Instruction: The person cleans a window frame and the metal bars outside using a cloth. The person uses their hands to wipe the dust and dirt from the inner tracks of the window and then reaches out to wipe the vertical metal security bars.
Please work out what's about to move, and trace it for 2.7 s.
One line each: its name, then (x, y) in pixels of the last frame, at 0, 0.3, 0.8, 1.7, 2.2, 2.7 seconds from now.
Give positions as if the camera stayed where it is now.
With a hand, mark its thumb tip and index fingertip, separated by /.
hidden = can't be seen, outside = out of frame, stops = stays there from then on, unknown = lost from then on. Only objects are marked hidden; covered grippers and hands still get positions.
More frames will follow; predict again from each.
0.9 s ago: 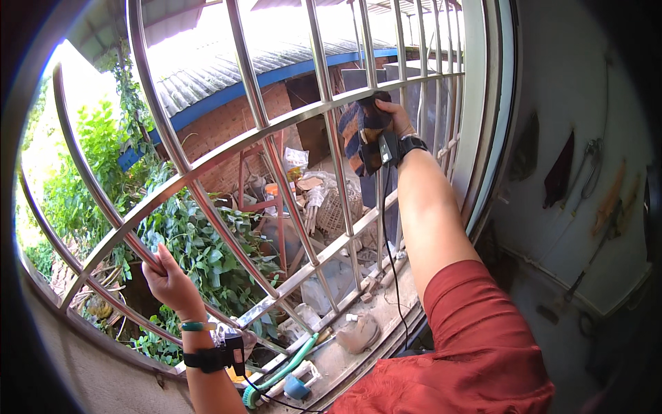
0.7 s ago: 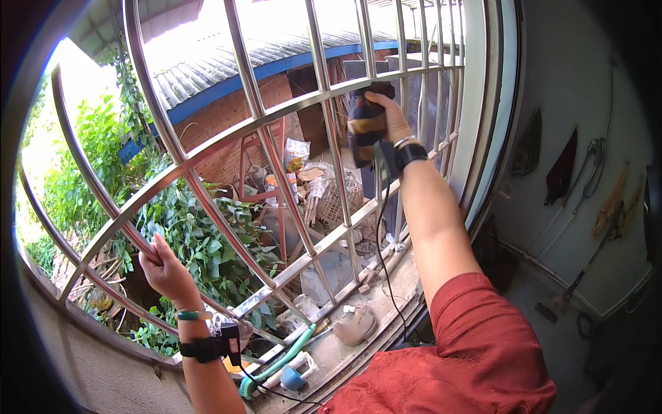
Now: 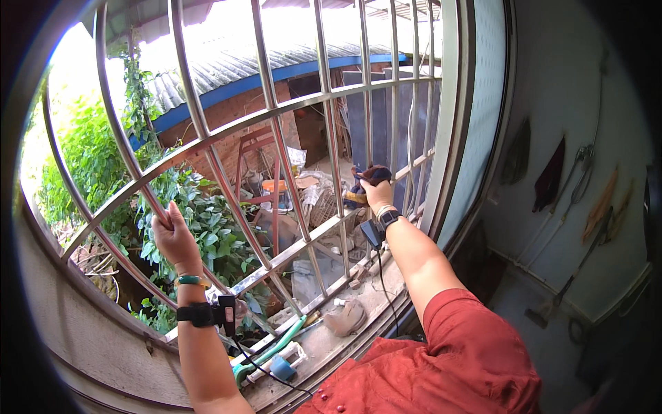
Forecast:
dark and orange striped cloth: (365, 183) (381, 121) (364, 63) (373, 86) (382, 221) (368, 94)
right hand: (363, 179)/(370, 179) (385, 99)/(393, 100) (359, 60)/(367, 55) (375, 85)/(386, 81) (390, 188)/(390, 187) (364, 40)/(368, 34)

